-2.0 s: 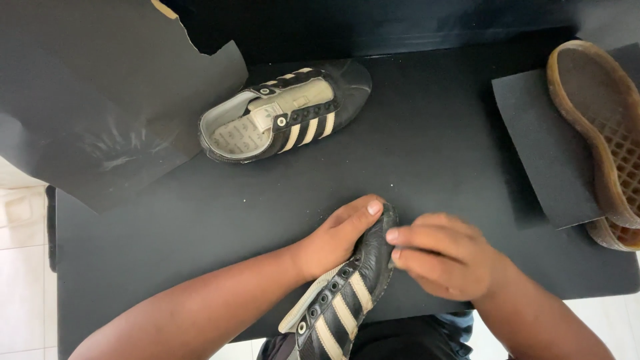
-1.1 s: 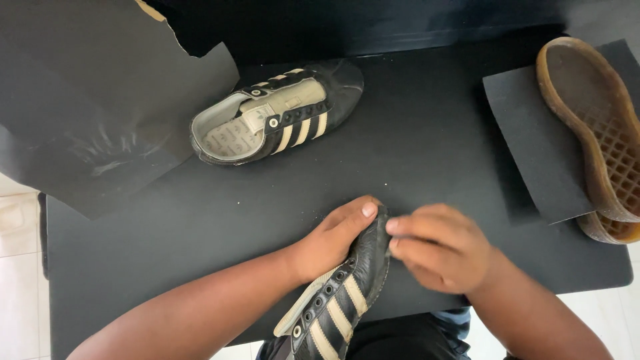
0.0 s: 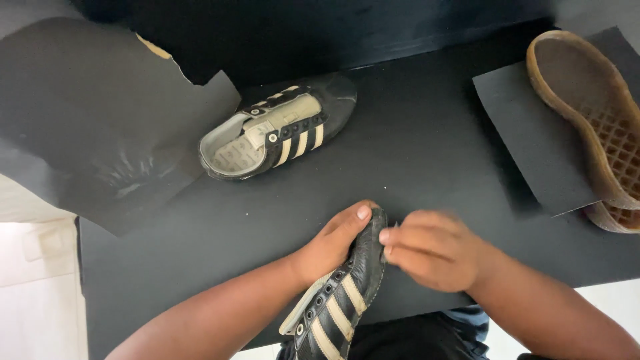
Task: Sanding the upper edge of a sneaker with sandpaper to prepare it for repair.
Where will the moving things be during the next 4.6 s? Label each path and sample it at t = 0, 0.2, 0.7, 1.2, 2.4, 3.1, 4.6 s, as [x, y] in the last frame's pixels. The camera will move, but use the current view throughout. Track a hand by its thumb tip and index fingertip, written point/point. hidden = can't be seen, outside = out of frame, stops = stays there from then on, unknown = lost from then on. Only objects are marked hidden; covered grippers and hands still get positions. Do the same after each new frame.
small folded piece of sandpaper: [386, 247] [390, 239] [395, 238] [390, 258] [393, 236] [394, 246] [394, 236]
left hand: [371, 210]/[382, 232] [365, 210]/[385, 219] [368, 210]/[386, 226] [372, 207]/[381, 233] [365, 208]/[386, 220] stops
right hand: [391, 253]/[384, 255] [397, 243]/[390, 247] [394, 241]/[391, 245] [391, 267]/[389, 267] [401, 243]/[390, 241] stops

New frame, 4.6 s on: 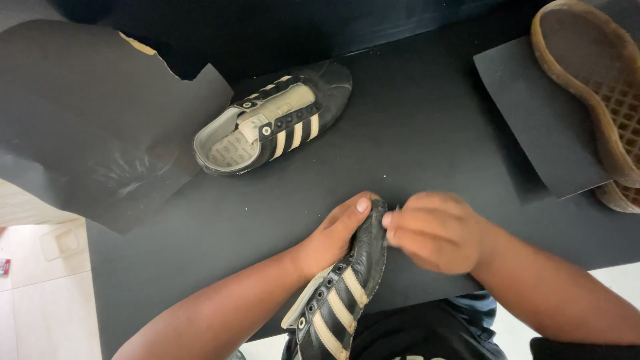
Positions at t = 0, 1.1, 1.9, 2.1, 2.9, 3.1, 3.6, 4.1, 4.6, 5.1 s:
small folded piece of sandpaper: [390, 228] [387, 236] [384, 251] [390, 231] [389, 242] [391, 232] [389, 238] [388, 243] [390, 233] [388, 257]
left hand: [365, 204]/[386, 214] [366, 199]/[375, 223] [370, 206]/[391, 213] [366, 206]/[387, 214] [368, 207]/[388, 217] [369, 208]/[388, 221] [367, 206]/[386, 222] [368, 206]/[390, 218] [371, 206]/[393, 212] [369, 202]/[373, 228]
right hand: [397, 235]/[388, 235] [396, 248]/[390, 245] [392, 261]/[372, 264] [396, 243]/[387, 238] [388, 256]/[383, 260] [394, 242]/[388, 244] [395, 256]/[386, 258] [392, 258]/[386, 258] [392, 246]/[388, 243] [391, 266]/[390, 269]

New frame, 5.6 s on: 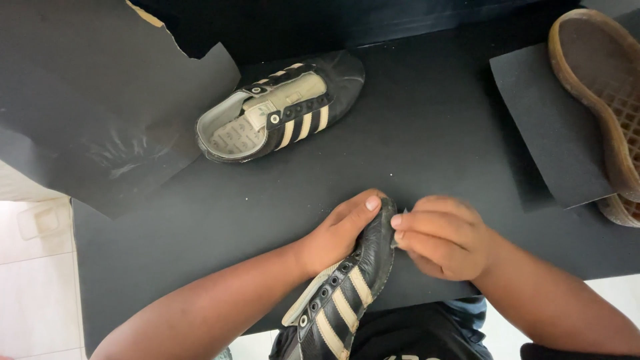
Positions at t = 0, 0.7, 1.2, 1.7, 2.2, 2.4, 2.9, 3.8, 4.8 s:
small folded piece of sandpaper: [399, 230] [399, 229] [393, 246] [394, 236] [394, 239] [395, 236] [397, 234] [395, 243] [394, 251]
left hand: [378, 197]/[383, 223] [374, 203]/[392, 217] [376, 204]/[394, 216] [375, 197]/[383, 221] [376, 199]/[384, 222] [373, 204]/[392, 217] [371, 204]/[387, 219] [375, 197]/[382, 222] [374, 203]/[392, 221]
right hand: [404, 240]/[401, 237] [405, 244]/[397, 235] [395, 263]/[387, 262] [402, 254]/[395, 248] [404, 259]/[395, 252] [395, 248]/[394, 252] [398, 251]/[395, 252] [398, 260]/[395, 256] [389, 265]/[388, 269]

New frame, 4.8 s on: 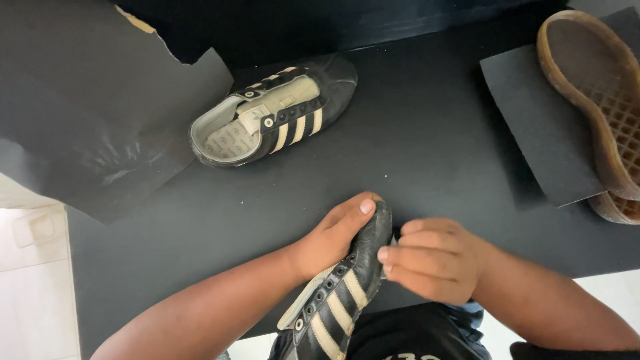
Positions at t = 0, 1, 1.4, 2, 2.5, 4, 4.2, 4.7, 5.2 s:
small folded piece of sandpaper: [389, 252] [391, 248] [415, 230] [437, 207] [431, 206] [394, 246] [397, 262] [394, 276] [400, 247]
left hand: [369, 204]/[387, 222] [370, 199]/[378, 225] [369, 204]/[388, 221] [372, 205]/[391, 210] [370, 207]/[390, 215] [362, 197]/[380, 216] [361, 193]/[372, 217] stops
right hand: [384, 267]/[382, 271] [393, 262]/[390, 262] [418, 235]/[414, 235] [452, 195]/[446, 198] [447, 197]/[440, 198] [401, 242]/[396, 239] [404, 257]/[404, 258] [401, 267]/[404, 275] [403, 247]/[404, 243]

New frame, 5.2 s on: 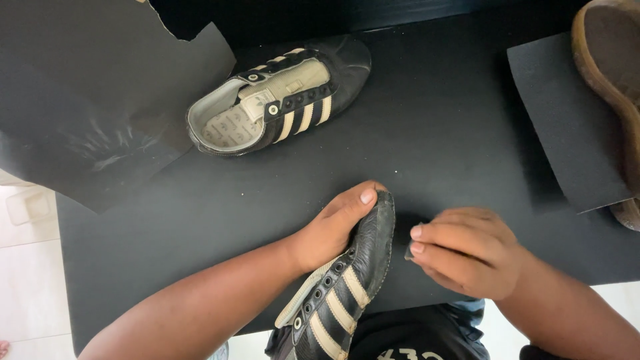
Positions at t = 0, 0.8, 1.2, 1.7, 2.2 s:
small folded piece of sandpaper: [411, 249] [399, 247] [397, 251] [401, 243] [384, 280]
right hand: [414, 249]/[415, 246] [399, 259]/[399, 259] [394, 268]/[396, 267] [395, 263]/[396, 266] [382, 297]/[382, 300]

